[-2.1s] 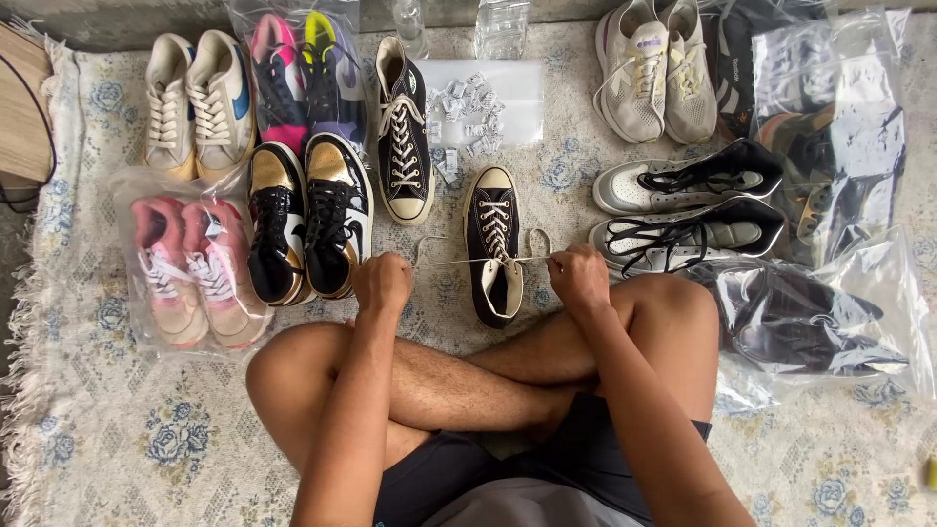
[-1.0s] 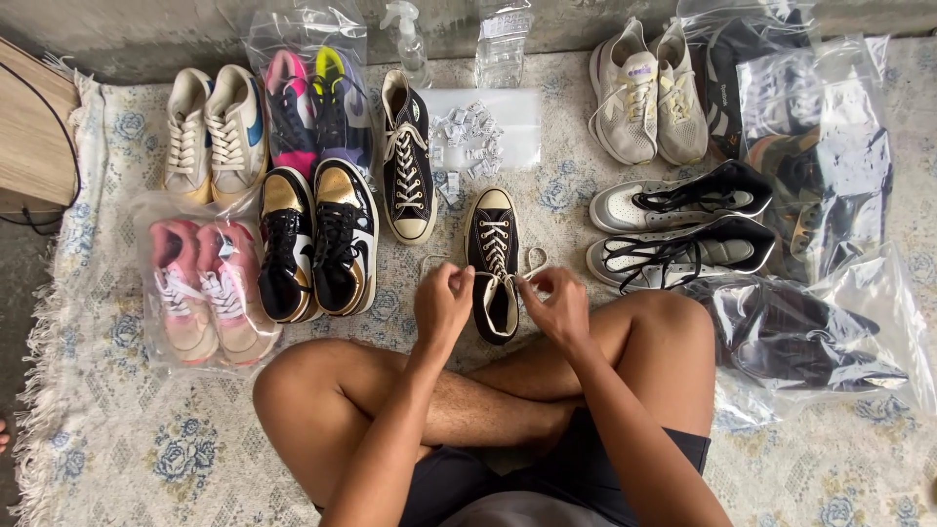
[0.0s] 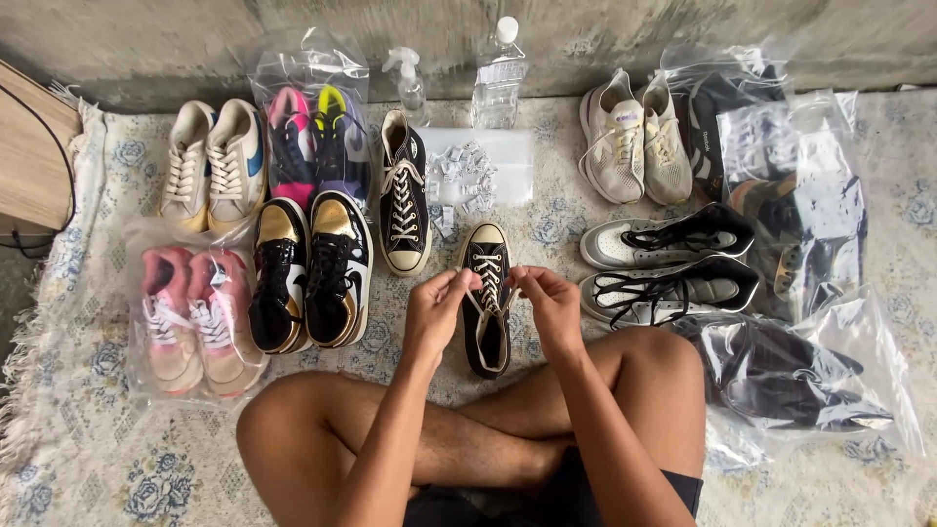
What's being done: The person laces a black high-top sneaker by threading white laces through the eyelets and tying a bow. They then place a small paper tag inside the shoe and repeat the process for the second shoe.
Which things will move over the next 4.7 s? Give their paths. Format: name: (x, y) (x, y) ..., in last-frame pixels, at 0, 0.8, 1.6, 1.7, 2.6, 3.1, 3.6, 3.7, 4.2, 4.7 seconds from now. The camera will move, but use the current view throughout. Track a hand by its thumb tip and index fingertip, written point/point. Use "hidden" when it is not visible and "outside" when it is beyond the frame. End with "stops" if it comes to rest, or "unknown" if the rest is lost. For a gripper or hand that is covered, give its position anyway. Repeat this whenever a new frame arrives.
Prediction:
white shoelace: (490, 296) (495, 247) (517, 210) (516, 209) (512, 212) (508, 190) (504, 191) (496, 210) (501, 264) (496, 274)
left hand: (468, 274)/(479, 278) (494, 170)/(503, 179) (541, 100)/(546, 80) (541, 104)/(543, 85) (538, 101)/(541, 81) (527, 90)/(526, 71) (520, 78)/(523, 66) (522, 98)/(501, 67) (499, 301)/(498, 304) (496, 292)/(497, 299)
right hand: (517, 270)/(509, 275) (516, 188)/(508, 195) (550, 110)/(541, 109) (541, 123)/(538, 109) (513, 148)/(506, 150) (495, 256)/(500, 274) (492, 302)/(489, 307) (492, 293)/(493, 301) (500, 269)/(498, 280) (496, 266)/(495, 276)

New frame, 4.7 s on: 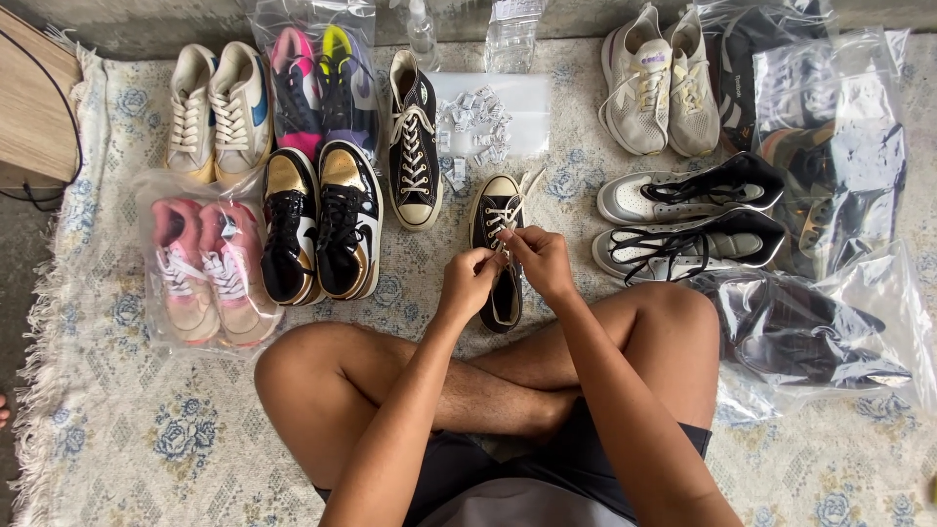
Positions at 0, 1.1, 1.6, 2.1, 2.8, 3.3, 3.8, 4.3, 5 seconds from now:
white shoelace: (504, 239) (501, 263) (503, 255) (506, 253) (505, 267) (500, 257) (504, 245) (497, 253) (501, 256)
left hand: (504, 258)/(504, 265) (445, 270)/(438, 275) (476, 262)/(472, 248) (502, 262)/(500, 263) (392, 233)/(394, 235) (454, 177)/(453, 177) (497, 201)/(502, 181) (492, 262)/(492, 261) (497, 272)/(496, 270)
right hand: (503, 230)/(502, 241) (571, 240)/(562, 251) (531, 274)/(544, 284) (516, 265)/(515, 260) (605, 217)/(592, 222) (516, 236)/(506, 231) (499, 256)/(496, 252) (503, 259)/(495, 251) (507, 257)/(502, 249)

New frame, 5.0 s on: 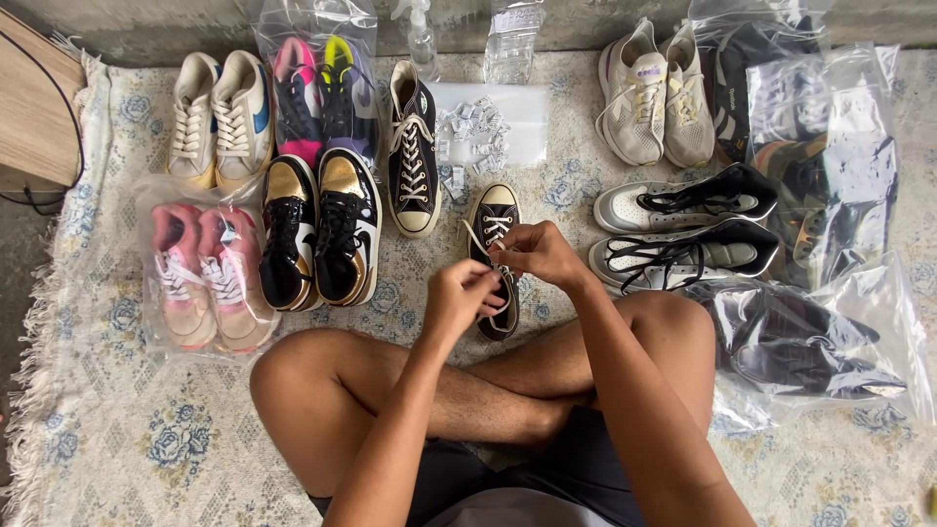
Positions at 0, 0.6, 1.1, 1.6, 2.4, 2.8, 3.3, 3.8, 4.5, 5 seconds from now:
white shoelace: (496, 261) (493, 255) (497, 255) (497, 248) (496, 247) (492, 244) (498, 253) (499, 246) stops
left hand: (492, 277)/(491, 274) (503, 270)/(497, 260) (501, 270)/(494, 263) (501, 256)/(490, 246) (494, 258)/(481, 214) (431, 227)/(405, 203) (486, 236)/(499, 262) (496, 234)/(498, 244) (492, 220)/(501, 230) (495, 216)/(499, 231)
right hand: (502, 261)/(497, 254) (496, 262)/(495, 259) (499, 258)/(496, 255) (497, 256)/(504, 263) (501, 264)/(497, 256) (517, 259)/(521, 250) (513, 232)/(507, 250) (509, 227)/(504, 240) (507, 220)/(505, 234) (514, 219)/(510, 233)

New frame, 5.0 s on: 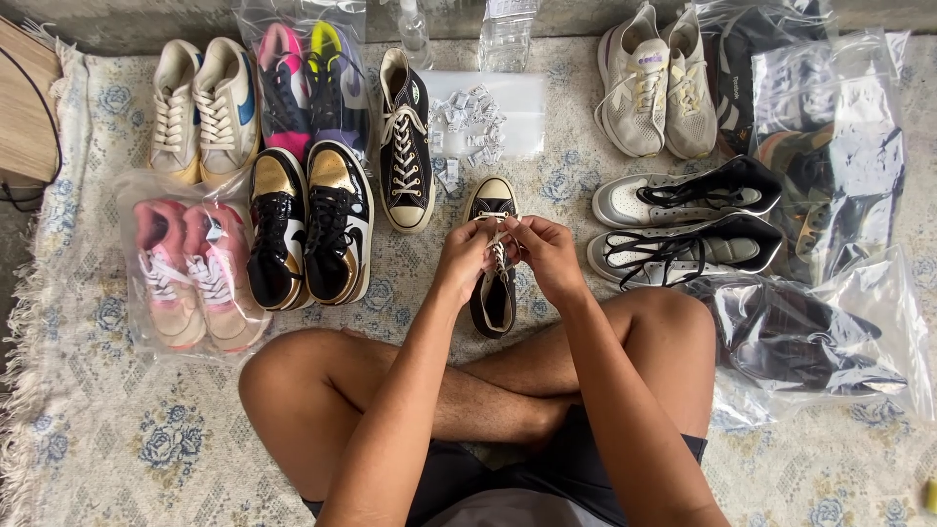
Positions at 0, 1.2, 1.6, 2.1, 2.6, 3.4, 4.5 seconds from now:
left hand: (490, 215)/(496, 231) (492, 235)/(497, 238) (496, 253)/(495, 239) (499, 238)/(499, 235) (504, 236)/(505, 232) (493, 223)/(512, 229) (475, 221)/(476, 202)
right hand: (511, 219)/(507, 233) (515, 215)/(514, 228) (517, 213)/(516, 225) (514, 214)/(511, 224) (513, 231)/(509, 213) (510, 219)/(507, 215) (525, 219)/(521, 227)

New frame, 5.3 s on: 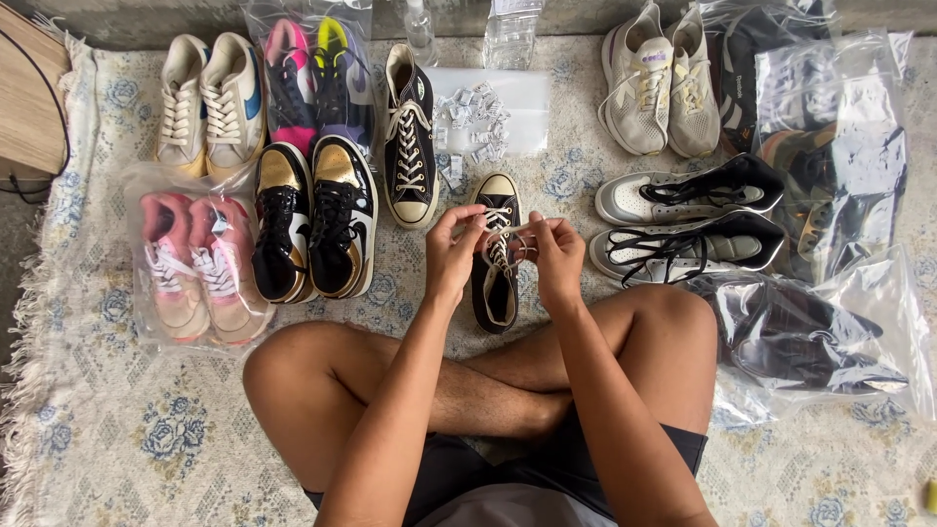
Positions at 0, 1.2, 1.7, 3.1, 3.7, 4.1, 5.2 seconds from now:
white shoelace: (501, 240) (498, 269) stops
left hand: (484, 219)/(481, 208) (484, 272)/(485, 247) (499, 273)/(503, 259) (488, 267)/(483, 266) (475, 264)/(470, 265) (481, 273)/(493, 260) (493, 266)/(481, 274)
right hand: (537, 215)/(536, 231) (526, 264)/(538, 266) (511, 280)/(508, 263) (516, 275)/(510, 269) (521, 279)/(516, 278) (522, 278)/(515, 270) (510, 268)/(520, 284)

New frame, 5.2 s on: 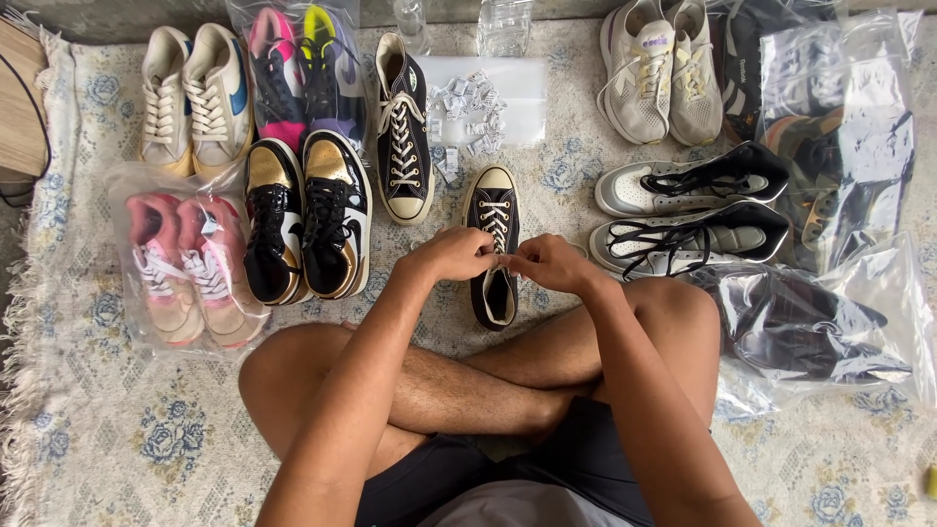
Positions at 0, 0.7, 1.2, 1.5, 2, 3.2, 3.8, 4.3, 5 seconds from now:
white shoelace: (498, 258) (498, 264) (499, 265) (499, 258) (498, 255) (499, 260) (500, 237) stops
left hand: (491, 260)/(479, 268) (478, 257)/(478, 270) (484, 256)/(489, 268) (478, 224)/(477, 244) (485, 225)/(487, 233) (488, 224)/(490, 237) (491, 227)/(499, 221) (496, 232)/(496, 222) (508, 233)/(506, 223)
right hand: (508, 262)/(519, 278) (519, 257)/(516, 274) (525, 250)/(525, 268) (536, 227)/(529, 245) (522, 215)/(516, 233) (524, 222)/(517, 239) (516, 226)/(505, 221) (509, 239)/(506, 214) (511, 232)/(510, 224)

